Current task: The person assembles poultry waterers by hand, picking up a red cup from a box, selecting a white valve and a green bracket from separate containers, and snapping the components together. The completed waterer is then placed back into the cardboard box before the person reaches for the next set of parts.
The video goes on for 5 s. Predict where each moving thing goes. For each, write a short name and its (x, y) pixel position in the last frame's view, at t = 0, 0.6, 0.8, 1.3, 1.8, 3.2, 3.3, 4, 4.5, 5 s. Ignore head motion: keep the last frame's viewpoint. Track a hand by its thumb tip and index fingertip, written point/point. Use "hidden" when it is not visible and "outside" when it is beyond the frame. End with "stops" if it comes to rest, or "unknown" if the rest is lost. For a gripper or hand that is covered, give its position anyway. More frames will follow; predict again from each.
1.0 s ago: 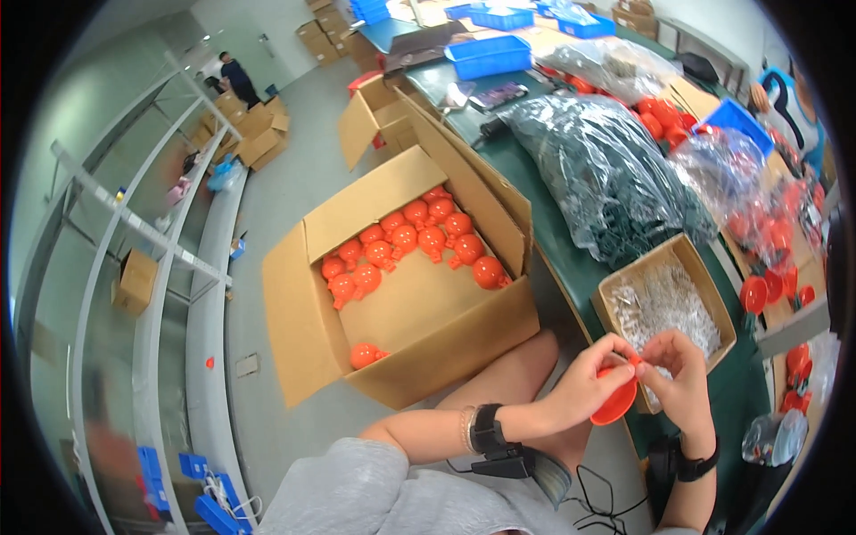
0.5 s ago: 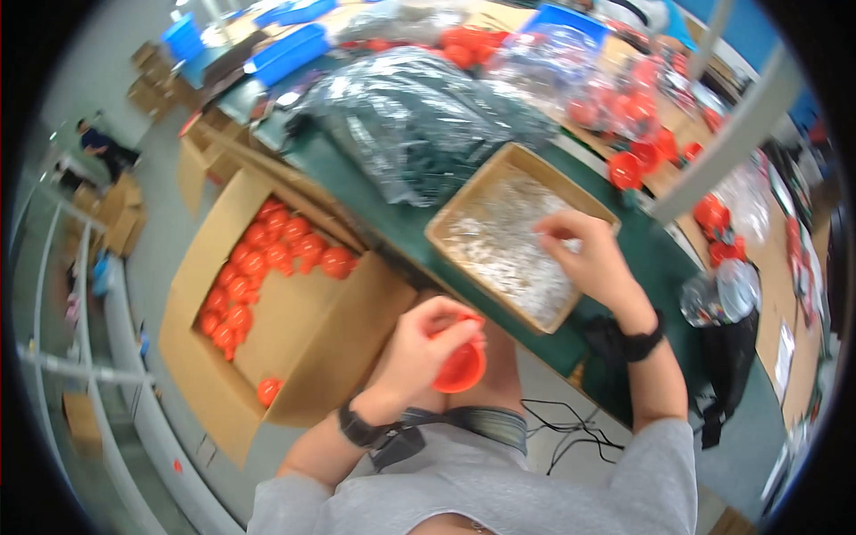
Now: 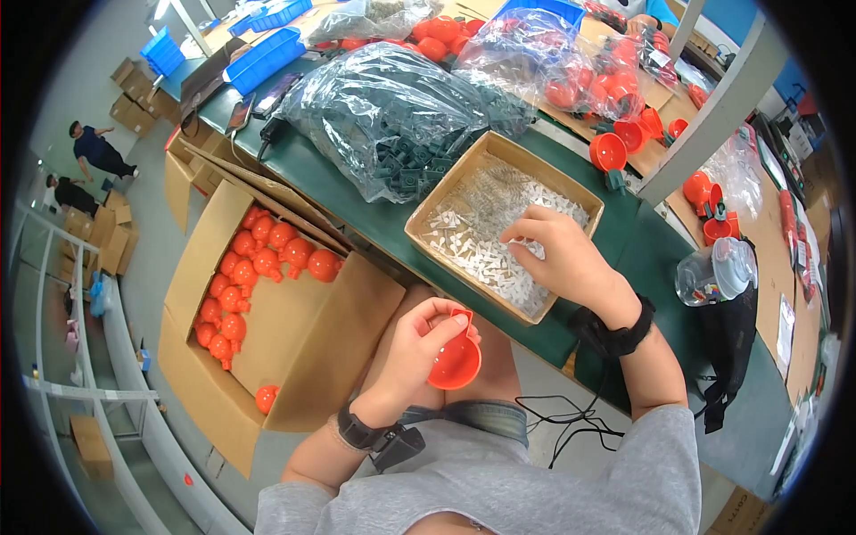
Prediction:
red plastic waterer cup: (453, 360) (467, 369) (469, 369) (485, 362) (489, 357) (465, 357) (469, 355) (391, 357) (417, 359) (417, 364)
small metal valve spring: hidden hidden hidden hidden hidden (473, 310) (476, 310) (395, 322) (425, 321) (424, 324)
left hand: (461, 316)/(463, 314) (470, 321)/(485, 324) (472, 321)/(487, 325) (486, 326)/(499, 318) (484, 320)/(495, 312) (453, 312)/(469, 298) (456, 310)/(471, 297) (375, 324)/(396, 320) (401, 324)/(417, 312) (400, 327)/(413, 314)
right hand: (519, 252)/(511, 242) (539, 222)/(531, 200) (551, 241)/(547, 219) (570, 264)/(568, 231) (584, 246)/(582, 217) (484, 334)/(456, 300) (489, 335)/(461, 302) (541, 235)/(536, 215) (550, 211)/(546, 190) (447, 178)/(443, 165)

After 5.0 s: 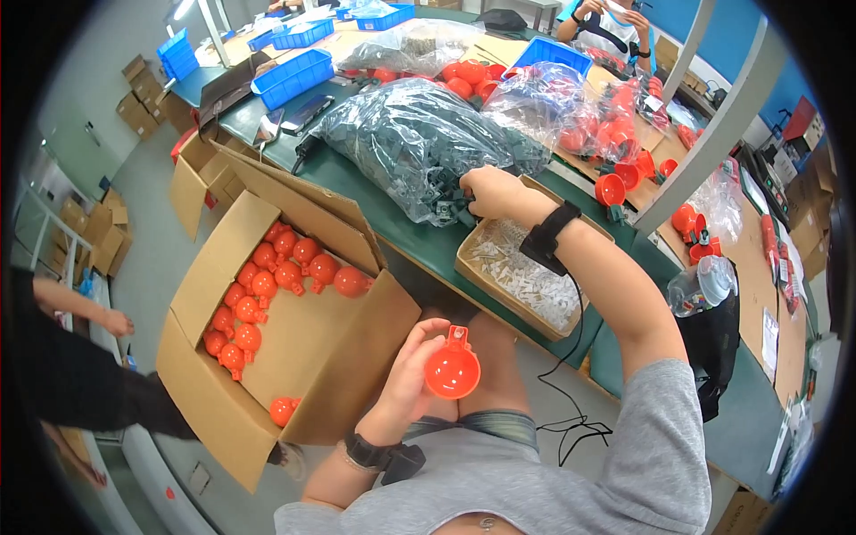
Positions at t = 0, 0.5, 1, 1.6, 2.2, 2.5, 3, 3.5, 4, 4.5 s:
red plastic waterer cup: (452, 370) (448, 349) (483, 351) (487, 352) (487, 351) (488, 351) (487, 358) (462, 341) (585, 171) hidden
dark green plastic bracket: hidden (557, 196) (540, 292) (520, 311) (520, 309) (517, 314) (557, 265) (587, 222) (610, 188) hidden
small metal valve spring: (459, 334) (467, 318) (507, 318) hidden hidden hidden hidden hidden hidden hidden
left hand: (438, 336)/(447, 326) (435, 327)/(461, 311) (456, 313)/(494, 314) (455, 312)/(494, 317) (453, 310)/(494, 314) (457, 315)/(490, 314) (470, 323)/(507, 336) (488, 352)/(464, 334) (431, 360)/(424, 332) (354, 435)/(352, 431)
right hand: (472, 208)/(468, 196) (572, 187)/(552, 189) (540, 314)/(524, 279) (529, 329)/(504, 299) (527, 325)/(506, 295) (526, 329)/(500, 301) (522, 364)/(502, 341) (506, 365)/(485, 341) (611, 198)/(606, 177) (600, 349)/(590, 334)

